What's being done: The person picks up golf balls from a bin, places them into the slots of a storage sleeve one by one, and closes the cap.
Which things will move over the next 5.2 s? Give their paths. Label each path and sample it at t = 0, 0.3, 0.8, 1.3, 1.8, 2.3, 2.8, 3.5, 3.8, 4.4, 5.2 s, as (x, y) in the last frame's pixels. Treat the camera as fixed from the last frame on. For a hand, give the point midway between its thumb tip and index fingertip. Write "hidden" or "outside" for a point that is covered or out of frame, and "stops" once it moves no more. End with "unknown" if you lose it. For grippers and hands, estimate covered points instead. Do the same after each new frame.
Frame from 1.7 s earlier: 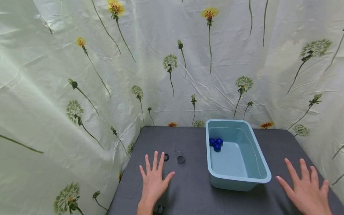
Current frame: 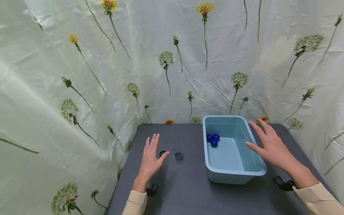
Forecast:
blue golf ball: (214, 143) (214, 143) (214, 143) (214, 143) (214, 143) (213, 147) (216, 149) (219, 145) (220, 143) (220, 140) (214, 144)
left hand: (162, 145) (162, 144) (169, 142) (174, 143) (179, 147) (183, 151) (184, 154) (183, 154) (183, 154) (183, 151) (185, 155)
right hand: (248, 133) (234, 127) (219, 125) (212, 133) (211, 139) (212, 148) (216, 152) (218, 149) (218, 146) (216, 142) (209, 147)

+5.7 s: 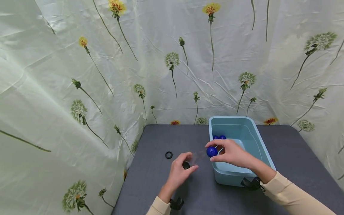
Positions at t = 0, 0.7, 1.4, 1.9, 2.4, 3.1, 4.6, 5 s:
blue golf ball: (212, 152) (210, 154) (209, 157) (209, 158) (200, 162) (187, 169) stops
right hand: (207, 156) (205, 157) (203, 159) (203, 161) (203, 161) (205, 153) (219, 137) (222, 140)

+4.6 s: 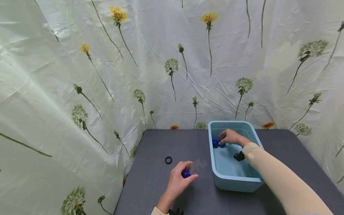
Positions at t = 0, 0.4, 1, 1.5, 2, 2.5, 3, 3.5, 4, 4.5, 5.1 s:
blue golf ball: (222, 144) (222, 143) (223, 148) (222, 152) (222, 150) (225, 148) (224, 148) (224, 150) (214, 157) (210, 160) (206, 162)
right hand: (219, 141) (221, 144) (222, 149) (220, 154) (221, 153) (222, 151) (221, 152) (219, 154) (210, 161) (205, 163) (202, 166)

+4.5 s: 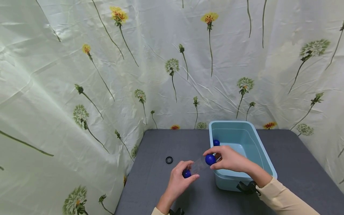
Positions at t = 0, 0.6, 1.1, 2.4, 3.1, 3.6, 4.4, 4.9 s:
blue golf ball: (210, 159) (207, 162) (193, 170) (192, 172) (190, 170) stops
blue golf ball: (216, 143) (216, 143) (216, 143) (216, 143) (216, 143) (216, 144) (218, 152) (218, 145)
right hand: (206, 163) (203, 165) (202, 165) (214, 135) (215, 142) (216, 145) (218, 155) (216, 149)

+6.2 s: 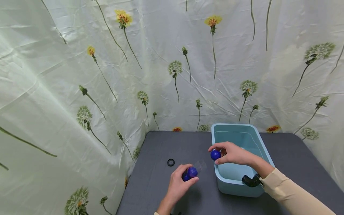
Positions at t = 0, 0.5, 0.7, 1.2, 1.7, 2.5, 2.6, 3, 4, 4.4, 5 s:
clear plastic storage sleeve: (195, 170) (194, 171) (194, 171) (193, 172) (187, 173) (162, 175) (158, 177) (150, 181) (152, 180) (152, 180) (156, 177)
blue golf ball: (185, 177) (185, 177) (185, 177) (184, 178) (180, 180) (156, 183) (153, 186) (145, 190) (146, 189) (147, 189) (151, 186)
blue golf ball: (192, 172) (192, 172) (192, 173) (191, 173) (186, 174) (161, 176) (158, 178) (150, 182) (151, 181) (152, 181) (156, 178)
blue golf ball: (216, 155) (208, 161) (207, 162) (198, 168) (192, 168) (166, 169) (163, 171) (154, 175) (156, 174) (157, 174) (160, 171)
left hand: (195, 173) (195, 173) (194, 174) (194, 174) (188, 175) (162, 177) (159, 178) (152, 182) (154, 181) (154, 181) (157, 178)
right hand: (211, 158) (204, 165) (202, 166) (200, 168) (193, 166) (175, 160) (174, 160) (170, 157) (168, 162) (170, 163) (167, 159)

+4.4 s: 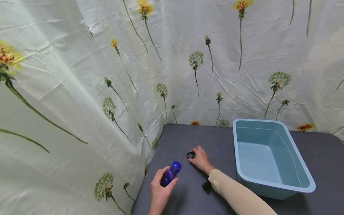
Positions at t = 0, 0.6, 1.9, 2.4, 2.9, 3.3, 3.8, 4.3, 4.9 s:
clear plastic storage sleeve: (171, 173) (175, 170) (206, 170) (209, 170) (208, 172) (210, 173) (208, 176) (208, 175) (206, 169)
black round cap: (191, 155) (189, 152) (222, 159) (227, 161) (221, 165) (223, 166) (223, 170) (222, 168) (220, 164)
blue golf ball: (166, 181) (170, 178) (199, 176) (201, 176) (200, 178) (201, 179) (200, 181) (199, 179) (199, 173)
blue golf ball: (171, 174) (175, 171) (205, 171) (208, 171) (206, 173) (208, 174) (207, 177) (206, 175) (205, 170)
blue golf ball: (176, 167) (179, 164) (212, 166) (215, 167) (213, 168) (215, 170) (214, 173) (213, 172) (212, 167)
left hand: (173, 173) (176, 171) (207, 171) (210, 172) (209, 173) (211, 175) (210, 178) (210, 176) (207, 171)
right hand: (187, 157) (185, 153) (215, 160) (218, 162) (215, 167) (216, 169) (215, 172) (215, 173) (218, 167)

